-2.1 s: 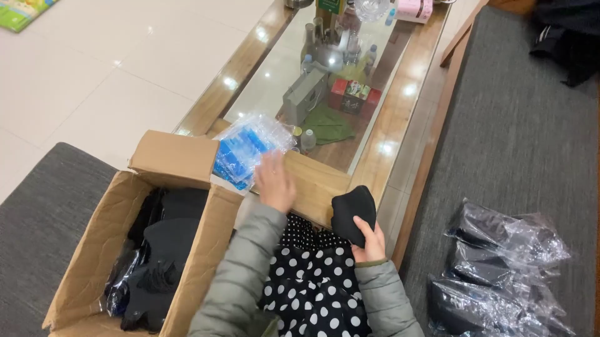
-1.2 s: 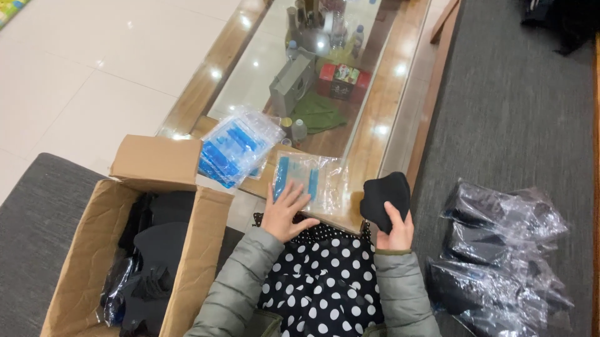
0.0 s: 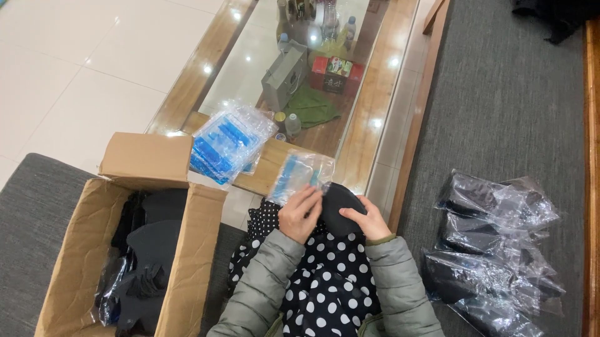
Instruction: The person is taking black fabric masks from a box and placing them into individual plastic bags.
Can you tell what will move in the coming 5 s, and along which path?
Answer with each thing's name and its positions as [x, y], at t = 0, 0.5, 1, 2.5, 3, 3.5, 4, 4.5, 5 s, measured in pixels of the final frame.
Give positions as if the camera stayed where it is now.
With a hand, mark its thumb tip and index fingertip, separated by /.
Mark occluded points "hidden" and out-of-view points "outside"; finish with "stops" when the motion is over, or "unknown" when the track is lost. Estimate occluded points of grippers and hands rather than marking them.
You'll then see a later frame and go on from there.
black fabric mask bundle: [341, 210] [348, 204] [350, 204] [330, 203] [322, 193] [320, 215] [307, 208] [334, 201] [332, 202]
clear plastic bag with blue print: [302, 180] [310, 176] [318, 180] [315, 197] [319, 190] [321, 214] [308, 207] [333, 197] [333, 199]
left hand: [321, 198]/[323, 194] [338, 213]/[340, 203] [346, 228]/[349, 224] [326, 218]/[310, 184] [338, 229]/[330, 206] [315, 228]/[314, 195] [311, 214]/[302, 190] [318, 208]/[315, 178] [316, 201]/[315, 185]
right hand: [336, 211]/[343, 200] [342, 201]/[349, 191] [344, 199]/[351, 197] [346, 204]/[352, 190] [337, 208]/[346, 187] [330, 226]/[333, 199] [317, 224]/[346, 186] [335, 209]/[353, 174] [332, 211]/[345, 184]

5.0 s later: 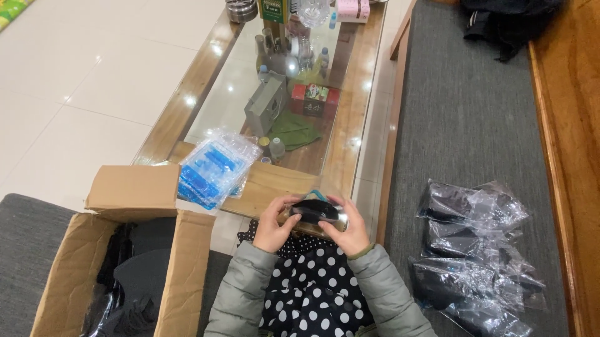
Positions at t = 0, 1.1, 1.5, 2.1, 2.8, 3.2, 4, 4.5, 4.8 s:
black fabric mask bundle: [314, 211] [357, 182] [358, 178] [424, 242] stops
clear plastic bag with blue print: [315, 209] [361, 180] [361, 175] [433, 240] stops
stack of black fabric masks: [141, 279] [141, 279] [141, 279] [141, 279] [141, 279] [141, 279] [125, 269] [70, 264] [260, 223]
left hand: [301, 215]/[299, 199] [218, 270]/[205, 263] [212, 281]/[196, 275] [222, 276]/[205, 269] [77, 320]/[59, 313] [112, 273]/[94, 262] [124, 277]/[104, 274] [84, 273]/[57, 266] [251, 230]/[260, 210]
right hand: [318, 224]/[328, 196] [359, 183]/[375, 179] [361, 178]/[376, 178] [362, 188]/[385, 174] [288, 234]/[277, 216] [298, 238]/[291, 214] [297, 240]/[284, 219] [295, 238]/[287, 213] [286, 236]/[300, 196]

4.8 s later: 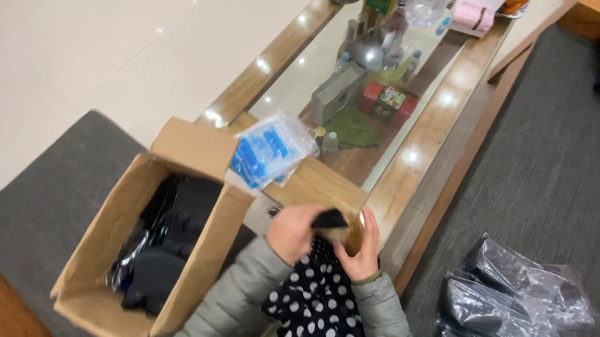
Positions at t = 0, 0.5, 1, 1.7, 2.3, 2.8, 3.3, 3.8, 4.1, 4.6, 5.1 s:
stack of black fabric masks: [327, 222] [349, 241] [350, 242] [344, 235] [339, 228] [338, 226] [330, 224] [324, 223] [320, 220] [319, 219] [323, 216]
black fabric mask: hidden hidden hidden hidden hidden hidden [351, 219] [364, 214] [368, 217] stops
left hand: [312, 222]/[327, 208] [340, 256]/[364, 234] [340, 247]/[356, 223] [337, 239]/[343, 205] [349, 232]/[338, 213] [344, 227]/[335, 209] [341, 223]/[330, 206] [333, 227]/[325, 210] [318, 229]/[315, 218] [320, 232]/[314, 216] [326, 229]/[318, 209]
right hand: [336, 240]/[365, 209] [362, 250]/[365, 241] [353, 249]/[357, 231] [352, 237]/[361, 221] [349, 233]/[373, 221] [350, 242]/[372, 226] [344, 241]/[351, 235] [371, 235]/[374, 237] [374, 232]/[377, 238] [369, 234]/[386, 224] [366, 234]/[380, 223]

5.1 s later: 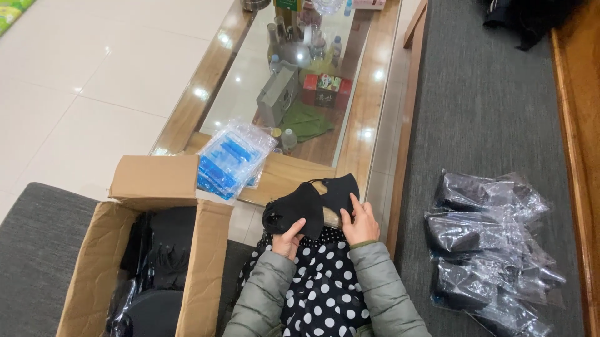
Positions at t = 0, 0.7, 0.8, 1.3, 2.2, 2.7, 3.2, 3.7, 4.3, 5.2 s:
black fabric mask: hidden hidden hidden hidden [310, 201] [311, 204] [339, 195] stops
left hand: [307, 221]/[293, 206] [307, 220]/[294, 208] [307, 221]/[294, 209] [308, 220]/[295, 209] [307, 221]/[296, 212] [308, 225]/[298, 211] [293, 222]/[284, 209] [297, 222]/[287, 209] [297, 222]/[288, 209] [304, 220]/[294, 207]
right hand: [343, 210]/[351, 195] [335, 211]/[332, 199] [329, 212]/[325, 200] [326, 216]/[329, 197] [311, 225]/[310, 214] [321, 221]/[318, 216] [351, 208]/[352, 206] [345, 209]/[357, 194] [343, 211]/[348, 197] [327, 214]/[325, 202]

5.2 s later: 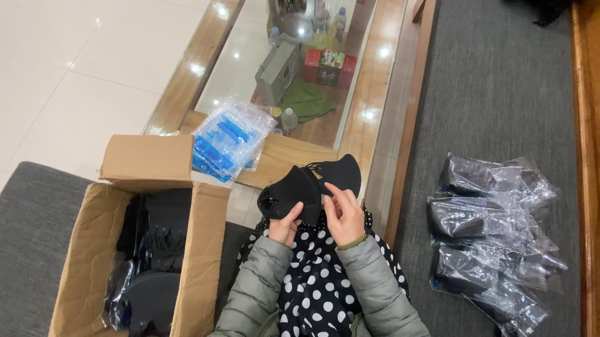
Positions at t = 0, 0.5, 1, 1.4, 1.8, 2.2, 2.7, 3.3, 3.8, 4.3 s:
black fabric mask: hidden hidden hidden [308, 186] [311, 192] [339, 178] stops
right hand: [328, 198]/[326, 185] [316, 206]/[314, 191] [317, 207]/[318, 192] [311, 211]/[312, 205] [332, 203]/[332, 197] [352, 195]/[353, 193] [355, 194]/[368, 187] [346, 193]/[356, 182] stops

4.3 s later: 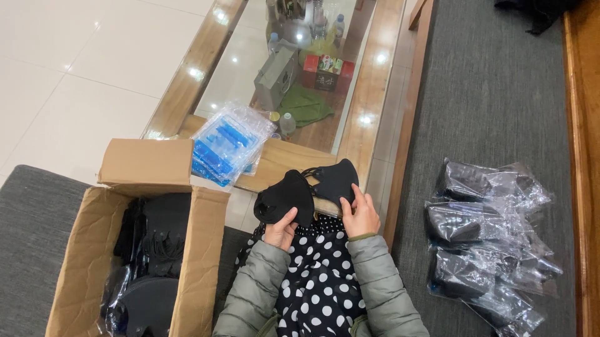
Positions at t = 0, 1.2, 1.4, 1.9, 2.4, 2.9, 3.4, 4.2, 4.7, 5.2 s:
black fabric mask: hidden hidden hidden hidden hidden hidden [299, 197] [335, 182] stops
right hand: [342, 199]/[352, 186] [323, 207]/[320, 195] [319, 208]/[316, 195] [315, 211]/[314, 192] [312, 200]/[311, 181] [304, 199]/[304, 194] [315, 205]/[313, 199] [349, 193]/[354, 188] [348, 194]/[359, 182] [337, 198]/[346, 186]

